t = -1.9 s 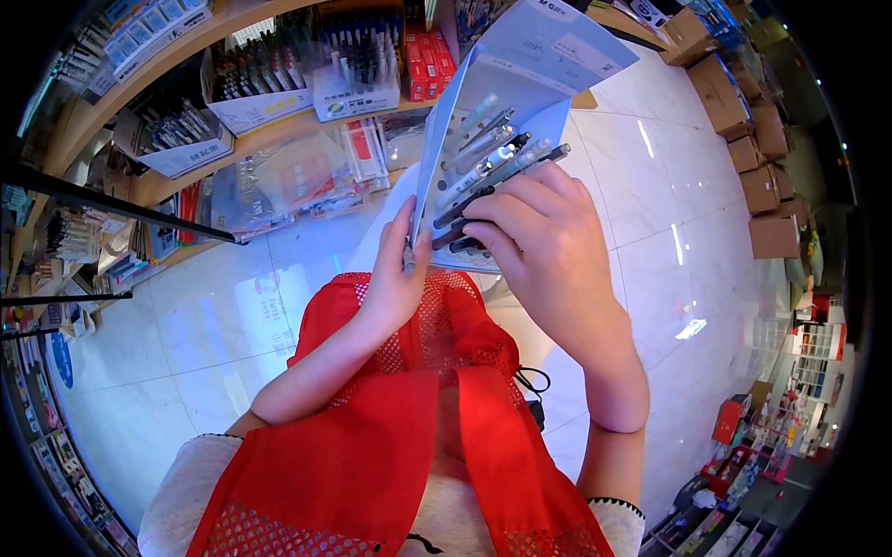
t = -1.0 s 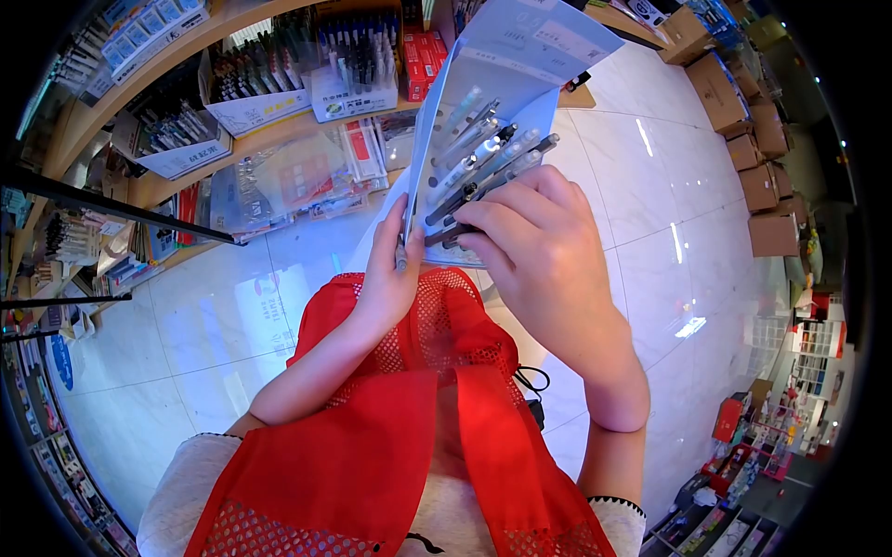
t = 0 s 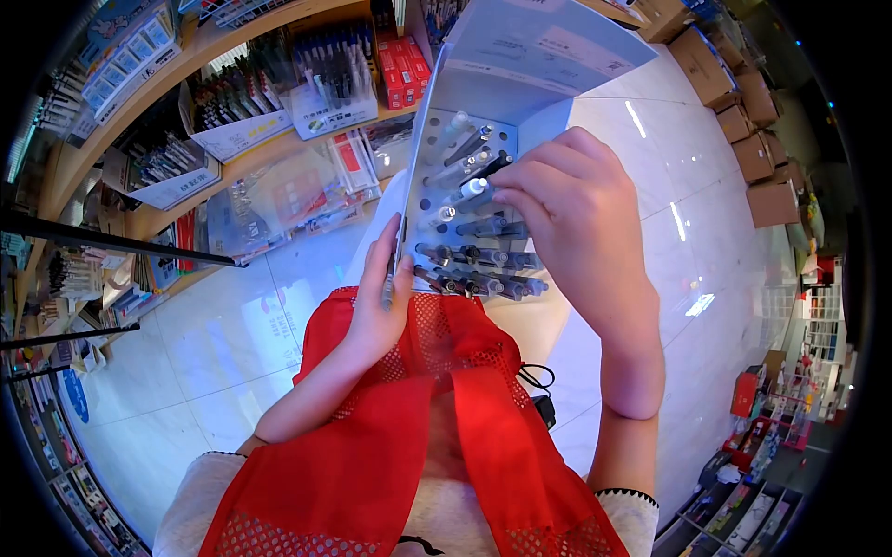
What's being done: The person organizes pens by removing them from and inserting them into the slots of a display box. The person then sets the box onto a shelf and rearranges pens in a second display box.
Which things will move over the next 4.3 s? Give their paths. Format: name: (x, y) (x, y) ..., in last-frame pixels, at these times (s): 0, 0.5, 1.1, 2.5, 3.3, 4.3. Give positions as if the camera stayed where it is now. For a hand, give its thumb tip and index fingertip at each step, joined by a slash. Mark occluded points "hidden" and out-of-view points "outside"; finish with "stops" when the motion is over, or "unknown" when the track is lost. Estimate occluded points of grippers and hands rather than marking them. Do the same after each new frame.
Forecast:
light blue M&G pen display box: (485, 167) (475, 166) (462, 162) (469, 174) (471, 182) (494, 203)
pale blue pen: (488, 178) (488, 193) (506, 157) (524, 132) (511, 128) hidden
gray pen: (392, 272) (386, 275) (385, 272) (376, 309) (381, 280) (428, 335)
dark gray pen with metal tip: hidden hidden hidden (528, 213) (507, 180) (521, 208)
left hand: (406, 263)/(393, 219) (401, 262)/(384, 219) (394, 265)/(382, 229) (392, 283)/(396, 251) (398, 266)/(403, 240) (478, 301)/(486, 275)
right hand: (512, 198)/(512, 186) (497, 200)/(509, 184) (547, 158)/(560, 131) (557, 133)/(554, 121) (516, 236)/(494, 221) (502, 270)/(521, 250)

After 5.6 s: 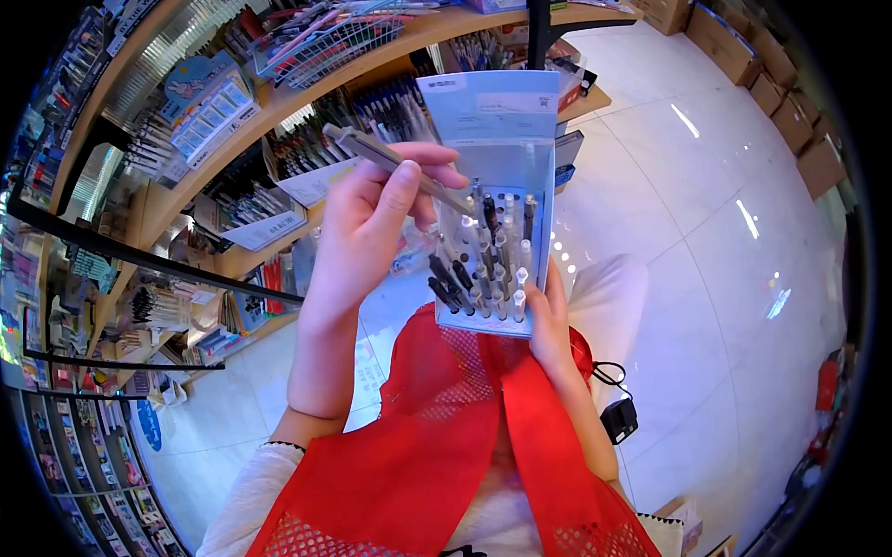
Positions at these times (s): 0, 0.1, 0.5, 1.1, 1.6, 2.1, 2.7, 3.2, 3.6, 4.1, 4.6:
light blue M&G pen display box: (495, 209) (491, 211) (490, 212) (469, 215) (460, 211) (466, 207) (502, 198) (541, 203) (505, 208) (513, 220) (509, 217)
pale blue pen: hidden hidden (530, 169) (504, 177) (492, 176) (494, 172) (540, 153) (590, 158) (547, 152) (557, 173) (560, 176)
gray pen: (401, 167) (423, 181) (441, 231) (440, 223) (442, 217) hidden hidden hidden hidden hidden hidden
white pen: hidden hidden hidden hidden hidden hidden (528, 213) (575, 256) (530, 254) (549, 250) (569, 246)
dark gray pen with metal tip: (528, 219) (523, 222) (527, 241) (508, 243) (499, 239) (500, 229) (543, 195) (581, 210) (540, 213) (546, 224) (542, 223)
left hand: (411, 164)/(445, 156) (428, 175)/(458, 172) (447, 251)/(454, 193) (424, 248)/(431, 220) (411, 253)/(432, 229) (439, 237)/(453, 219) (377, 172)/(371, 143) (473, 234)/(495, 225) (431, 248)/(458, 240) (429, 261)/(452, 260) (443, 243)/(460, 234)
right hand: (525, 284)/(543, 246) (522, 286)/(540, 246) (518, 292)/(528, 249) (499, 277)/(512, 240) (491, 270)/(507, 235) (495, 269)/(513, 230) (535, 266)/(531, 239) (568, 276)/(583, 244) (548, 270)/(558, 246) (550, 265)/(549, 251) (567, 248)/(560, 249)

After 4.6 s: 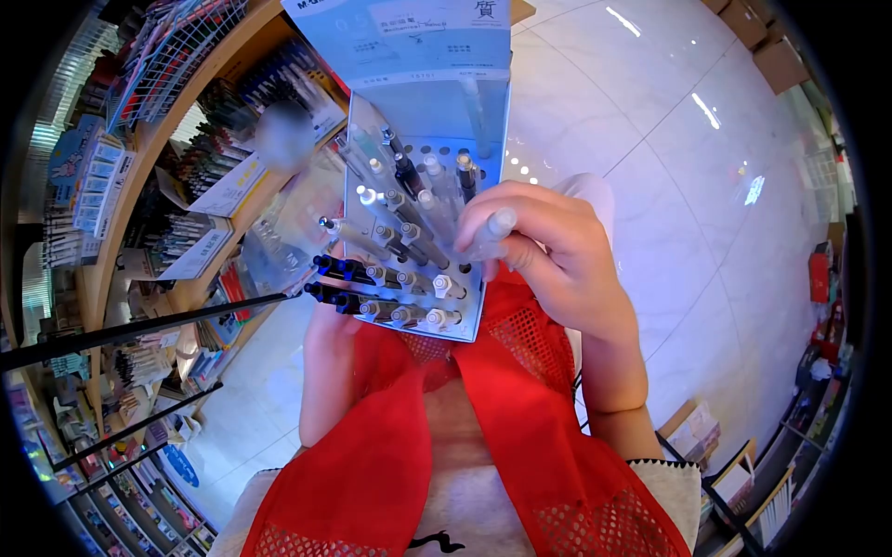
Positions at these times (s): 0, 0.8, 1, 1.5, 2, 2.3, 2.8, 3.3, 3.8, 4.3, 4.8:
light blue M&G pen display box: (422, 181) (419, 175) (418, 173) (425, 177) (423, 156) (412, 122) (438, 144) (440, 167) (453, 167) (455, 175) (460, 169)
pale blue pen: (477, 114) (473, 105) (470, 106) (480, 115) (472, 81) (453, 48) (480, 81) (504, 114) (524, 110) (510, 98) (495, 87)
white pen: (488, 235) (458, 243) (465, 248) (466, 251) (460, 207) (461, 169) (488, 215) hidden hidden hidden hidden
dark gray pen with metal tip: (466, 177) (469, 170) (471, 176) (474, 183) (475, 139) (460, 117) (502, 62) (487, 131) (499, 126) (480, 130) (451, 117)
left hand: (349, 238)/(370, 216) (330, 257)/(360, 232) (339, 255)/(361, 225) (350, 252)/(369, 225) (341, 222)/(377, 206) (345, 178)/(380, 158) (375, 231)/(379, 185) (379, 266)/(385, 195) (383, 274)/(376, 194) (384, 279)/(368, 191) (395, 278)/(386, 201)
right hand: (484, 239)/(474, 242) (456, 262)/(453, 229) (464, 266)/(464, 235) (466, 267)/(458, 235) (457, 205)/(452, 192) (495, 105)/(492, 76) (507, 57)/(522, 45) (505, 133)/(515, 118) (537, 113)/(542, 94) (508, 138)/(517, 118) (467, 110)/(482, 108)

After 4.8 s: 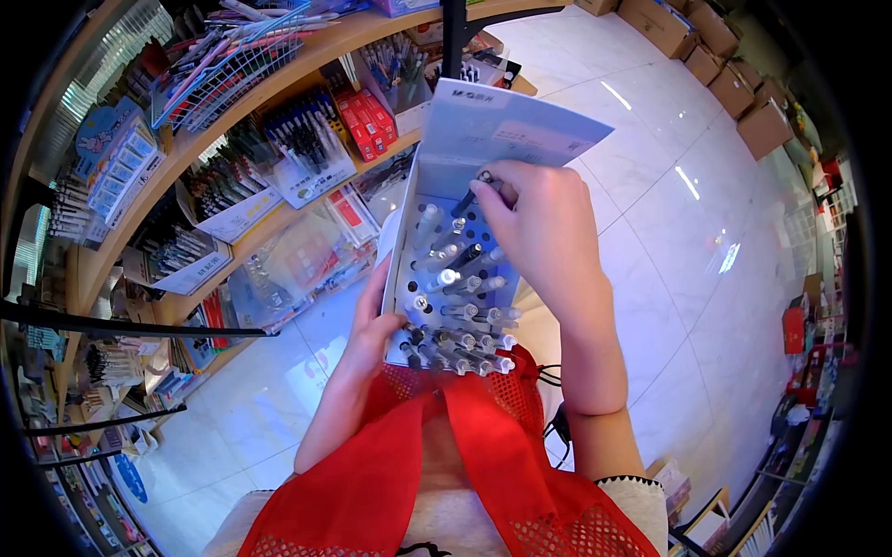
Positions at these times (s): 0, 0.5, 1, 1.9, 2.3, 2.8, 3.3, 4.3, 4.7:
light blue M&G pen display box: (463, 237) (442, 219) (436, 221) (430, 212) (421, 209) (426, 212) (412, 209) (436, 218) (435, 219)
pale blue pen: (500, 170) (489, 160) (485, 164) (468, 149) (459, 151) (463, 153) (444, 151) (490, 152) (482, 143)
white pen: hidden (476, 274) (468, 288) (474, 249) (478, 273) (491, 274) (475, 256) (489, 254) (486, 246)
dark gray pen with metal tip: (470, 196) (446, 170) (443, 173) (430, 160) (416, 162) (418, 163) (401, 164) (442, 165) (439, 163)
white pen: hidden (454, 243) (445, 251) (452, 226) (532, 204) (488, 231) (458, 228) hidden hidden
translucent white pen: hidden (456, 213) (448, 214) (442, 197) (446, 221) (456, 221) (436, 209) (490, 215) (481, 201)
left hand: (399, 321)/(396, 256) (380, 288)/(394, 263) (380, 285)/(393, 263) (387, 287)/(397, 268) (385, 303)/(377, 260) (392, 311)/(374, 257) (376, 305)/(369, 260) (391, 301)/(395, 269) (391, 310)/(392, 274)
right hand: (483, 192)/(493, 192) (476, 250)/(471, 231) (452, 260)/(450, 240) (459, 244)/(465, 233) (512, 215)/(535, 193) (473, 255)/(480, 218) (459, 238)/(458, 214) (475, 217)/(477, 197) (469, 200)/(472, 177)

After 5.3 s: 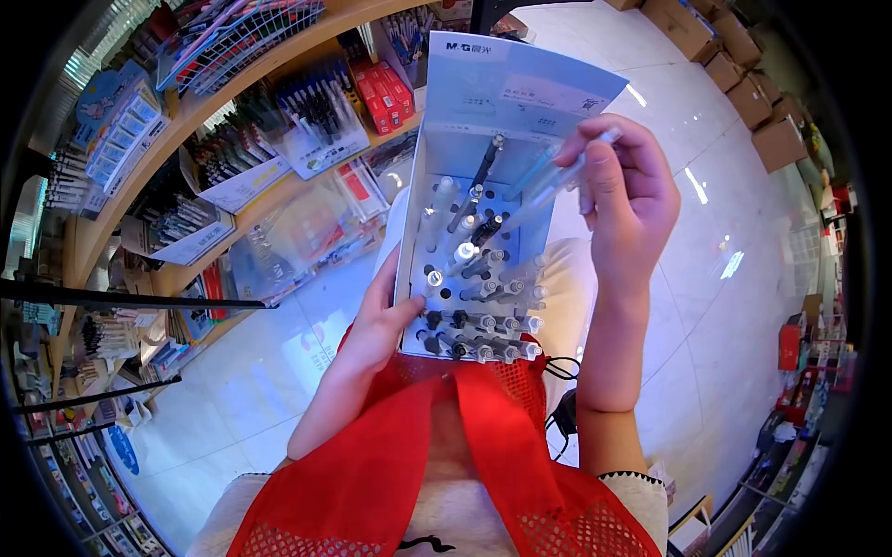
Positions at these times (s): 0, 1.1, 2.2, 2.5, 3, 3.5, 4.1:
light blue M&G pen display box: (481, 209) (451, 201) (450, 195) (454, 204) (457, 207) (465, 214) (451, 196)
pale blue pen: (532, 170) (500, 143) (496, 136) (499, 149) (501, 157) (518, 159) (498, 151)
dark gray pen with metal tip: (486, 163) (447, 145) (442, 140) (450, 151) (453, 158) (469, 157) (457, 152)
translucent white pen: (560, 178) (538, 224) (504, 216) (503, 223) (502, 228) (522, 233) hidden
gray pen: hidden (467, 261) (463, 250) (465, 254) (515, 257) (498, 256) (477, 249)
left hand: (420, 303)/(409, 247) (409, 301)/(394, 242) (403, 292)/(379, 232) (401, 294)/(384, 241) (406, 294)/(385, 239) (408, 294)/(380, 228) (409, 289)/(367, 228)
right hand: (588, 142)/(581, 113) (535, 231)/(554, 207) (533, 216)/(536, 198) (490, 267)/(489, 245) (568, 285)/(566, 253) (545, 273)/(538, 248) (510, 262)/(497, 241)

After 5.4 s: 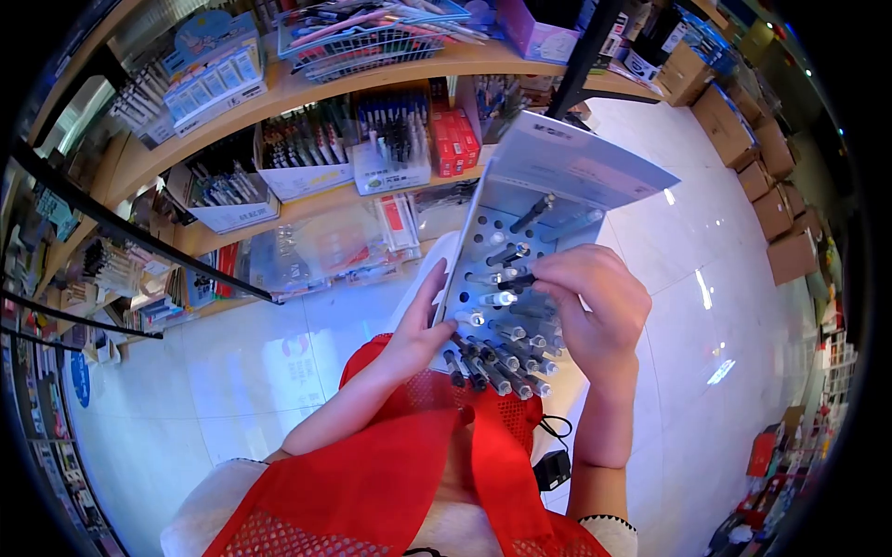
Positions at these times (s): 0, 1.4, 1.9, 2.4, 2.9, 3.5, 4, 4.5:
light blue M&G pen display box: (519, 258) (537, 267) (536, 277) (470, 271) (100, 302) (91, 248) (97, 198) (128, 235)
dark gray pen with metal tip: (532, 214) (560, 235) (561, 245) (497, 219) (223, 199) (80, 211) (97, 203) (117, 194)
left hand: (451, 324)/(441, 263) (453, 343)/(440, 268) (454, 347)/(443, 273) (398, 335)/(381, 260) (103, 368)/(110, 347) (74, 320)/(87, 296) (81, 254)/(97, 239) (114, 307)/(124, 288)
right hand: (542, 281)/(545, 273) (552, 302)/(560, 284) (558, 311)/(564, 289) (561, 283)/(555, 257) (508, 239)/(497, 214) (457, 222)/(440, 204) (515, 249)/(500, 230) (459, 289)/(442, 267)

